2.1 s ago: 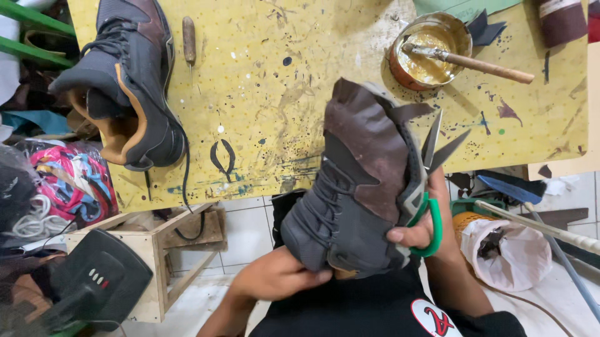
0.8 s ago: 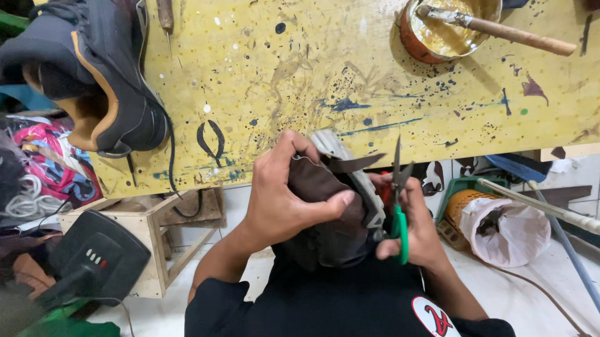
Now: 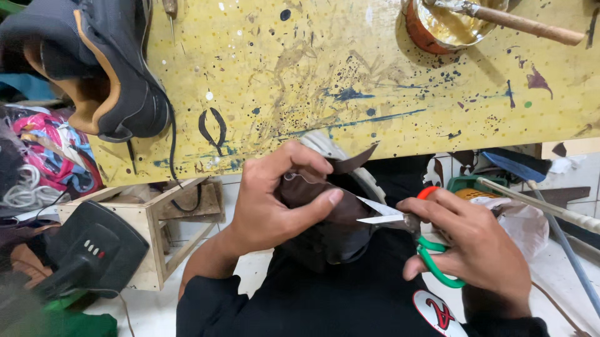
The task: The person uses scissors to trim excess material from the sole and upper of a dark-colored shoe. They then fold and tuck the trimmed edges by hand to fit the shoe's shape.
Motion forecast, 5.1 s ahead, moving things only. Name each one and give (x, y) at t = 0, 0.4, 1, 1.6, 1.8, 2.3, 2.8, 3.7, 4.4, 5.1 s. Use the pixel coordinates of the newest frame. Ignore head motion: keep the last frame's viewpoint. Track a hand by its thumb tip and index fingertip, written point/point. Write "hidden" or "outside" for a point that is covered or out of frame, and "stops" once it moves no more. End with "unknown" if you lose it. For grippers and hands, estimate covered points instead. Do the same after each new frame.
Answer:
dark grey and brown shoe with loose sole: (333, 215) (339, 220) (345, 212) (351, 208) (354, 209) (359, 211) (369, 211) (378, 203) (389, 203) (384, 207)
scissors with red and green handles: (412, 223) (432, 221) (424, 216) (422, 223) (424, 224) (428, 221) (435, 212) (470, 213) (502, 207) (552, 143)
left hand: (338, 189)/(327, 173) (354, 217)/(358, 182) (357, 208)/(353, 153) (363, 212)/(356, 143) (354, 212)/(353, 138) (368, 215)/(366, 147) (378, 203)/(370, 137) (392, 195)/(382, 138) (417, 197)/(399, 128) (391, 183)/(388, 133)
right hand: (399, 277)/(401, 208) (428, 274)/(424, 202) (416, 260)/(413, 204) (412, 270)/(413, 213) (412, 264)/(419, 214) (416, 260)/(441, 208) (426, 254)/(459, 200) (463, 252)/(491, 196) (495, 254)/(523, 188) (525, 191)/(512, 128)

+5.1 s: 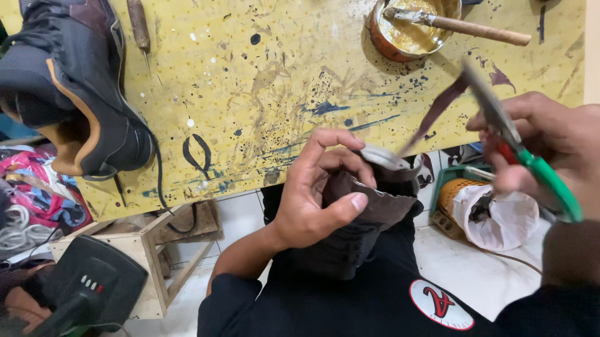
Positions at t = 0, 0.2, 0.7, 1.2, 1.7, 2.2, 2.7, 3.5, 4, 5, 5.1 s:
dark grey and brown shoe with loose sole: (361, 220) (353, 212) (342, 209) (345, 203) (340, 141) (339, 130) (331, 128) (328, 129) (331, 132) (327, 122) (327, 123)
scissors with red and green handles: (511, 140) (449, 165) (430, 158) (433, 187) (377, 269) (379, 212) (392, 211) (405, 209) (409, 201) (409, 213) (405, 210)
pointed brown leather strip: (439, 108) (383, 18) stops
left hand: (364, 198)/(357, 149) (346, 189)/(346, 165) (306, 197)/(359, 176) (320, 210)/(316, 160) (321, 107)/(271, 64) (308, 136)/(283, 50) (303, 161)/(312, 108) (305, 169)/(337, 93) (318, 158)/(336, 69) (327, 155)/(321, 157) (328, 158)/(324, 160)
right hand: (492, 188)/(475, 128) (405, 204)/(410, 155) (380, 213)/(408, 147) (395, 225)/(414, 182) (391, 314)/(345, 264) (403, 230)/(360, 228) (415, 238)/(381, 209) (396, 232)/(403, 226) (401, 220)/(393, 212) (400, 242)/(408, 218) (397, 243)/(402, 215)

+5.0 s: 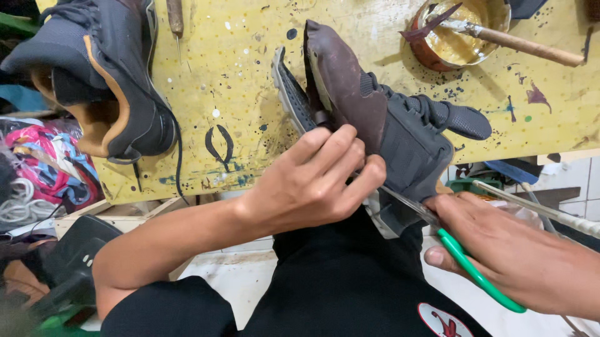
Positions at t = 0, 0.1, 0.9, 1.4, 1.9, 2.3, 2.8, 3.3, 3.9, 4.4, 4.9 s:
dark grey and brown shoe with loose sole: (380, 126) (381, 127) (370, 127) (362, 132) (359, 137) (355, 138) (353, 140) (351, 141) (351, 140) (351, 140) (355, 127)
scissors with red and green handles: (436, 225) (433, 221) (434, 212) (434, 220) (424, 223) (412, 226) (403, 226) (388, 226) (380, 223) (377, 223) (378, 215)
curled brown leather offcut: hidden hidden (327, 154) (328, 167) (325, 176) (322, 180) (319, 184) (318, 188) (319, 189) (317, 194) (324, 223)
left hand: (376, 160)/(367, 161) (379, 163)/(372, 165) (321, 165)/(333, 173) (335, 180)/(306, 167) (333, 190)/(298, 173) (335, 194)/(283, 170) (332, 193)/(271, 169) (330, 198)/(270, 170) (329, 203)/(267, 165) (325, 212)/(277, 164) (337, 263)/(342, 242)
right hand: (425, 253)/(433, 230) (423, 254)/(428, 226) (434, 238)/(418, 211) (432, 247)/(411, 220) (426, 244)/(410, 232) (411, 250)/(417, 246) (402, 253)/(400, 243) (388, 250)/(388, 248) (382, 243)/(374, 247) (378, 248)/(368, 245) (380, 235)/(383, 243)

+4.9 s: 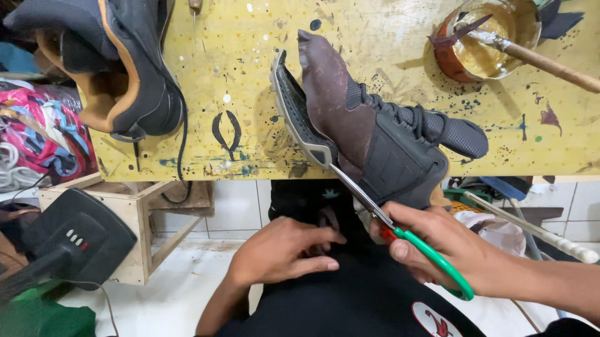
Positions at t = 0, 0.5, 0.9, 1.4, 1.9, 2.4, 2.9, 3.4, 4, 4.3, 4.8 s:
dark grey and brown shoe with loose sole: (373, 133) (372, 140) (370, 146) (363, 141) (360, 145) (374, 143) (380, 138) (379, 137) (378, 138) (375, 155) (386, 197)
scissors with red and green handles: (388, 224) (385, 250) (388, 127) (336, 116) (335, 121) (457, 112) (426, 227) (417, 227) (408, 217) (491, 239) (473, 173)
left hand: (338, 267)/(343, 245) (314, 148)/(316, 127) (332, 146)/(321, 120) (316, 154)/(307, 139) (312, 169)/(305, 158) (338, 155)/(348, 150) (339, 150)/(354, 141) (339, 152)/(356, 140) (337, 154)/(353, 142) (323, 158)/(338, 159) (347, 169)/(356, 153)
right hand: (391, 245)/(388, 252) (412, 267)/(379, 247) (367, 168)/(405, 100) (340, 165)/(354, 97) (340, 155)/(355, 101) (431, 161)/(455, 95) (435, 244)/(418, 249) (420, 243)/(439, 276) (400, 239)/(434, 254) (491, 271)/(489, 260) (426, 209)/(466, 144)

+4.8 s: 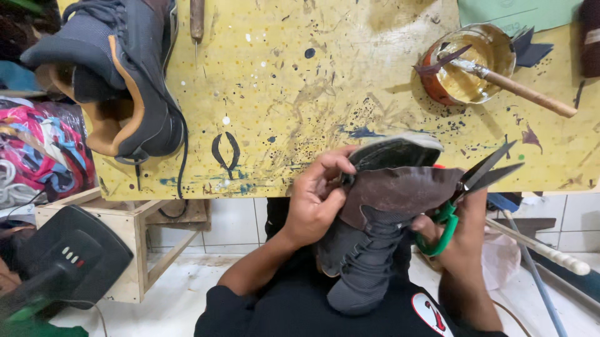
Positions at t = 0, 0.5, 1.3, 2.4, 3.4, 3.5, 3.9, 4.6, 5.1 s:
dark grey and brown shoe with loose sole: (380, 213) (380, 219) (377, 230) (374, 189) (380, 196) (380, 200) (381, 209) (371, 186) (362, 169)
scissors with red and green handles: (457, 194) (452, 198) (449, 138) (451, 74) stops
left hand: (342, 188)/(349, 174) (376, 235)/(361, 182) (363, 191)/(364, 181) (375, 111)/(372, 123) (392, 137)/(385, 102) (393, 148)/(390, 115) (387, 171)/(382, 128) (381, 120)/(375, 120) (352, 106)/(356, 84)
right hand: (417, 226)/(453, 163) (401, 222)/(437, 175) (436, 173)/(453, 136) (391, 117)/(387, 117) (400, 136)/(412, 129) (397, 150)/(423, 138) (396, 169)/(401, 159) (399, 117)/(395, 122) (369, 122)/(376, 87)

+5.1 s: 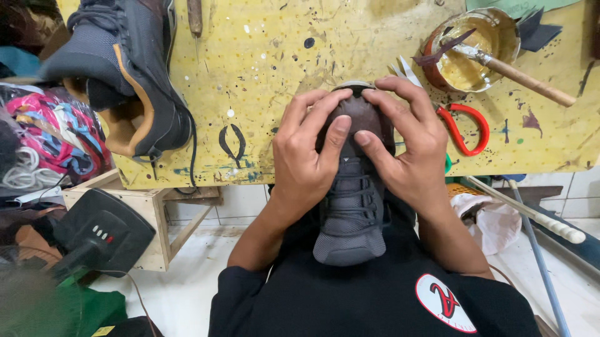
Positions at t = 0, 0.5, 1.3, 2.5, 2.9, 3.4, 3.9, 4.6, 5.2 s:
dark grey and brown shoe with loose sole: (352, 173) (353, 170) (352, 171) (357, 181) (357, 185) (346, 184) (336, 184) (336, 188) (290, 197)
scissors with red and green handles: (437, 107) (437, 107) (437, 107) (437, 107) (437, 107) (437, 107) (428, 110) (440, 168) (423, 186)
left hand: (342, 118)/(347, 92) (339, 110)/(338, 88) (334, 97)/(350, 84) (352, 108)/(351, 83) (352, 113)/(337, 93) (334, 99)/(327, 97) (350, 134)/(338, 131) (328, 151)/(329, 133) (247, 320)/(146, 254)
right hand: (360, 130)/(367, 94) (365, 124)/(380, 89) (356, 112)/(358, 84) (361, 108)/(367, 90) (360, 110)/(378, 90) (362, 86)/(367, 68) (449, 136)/(444, 112) (418, 192)/(431, 143) (409, 200)/(397, 157)

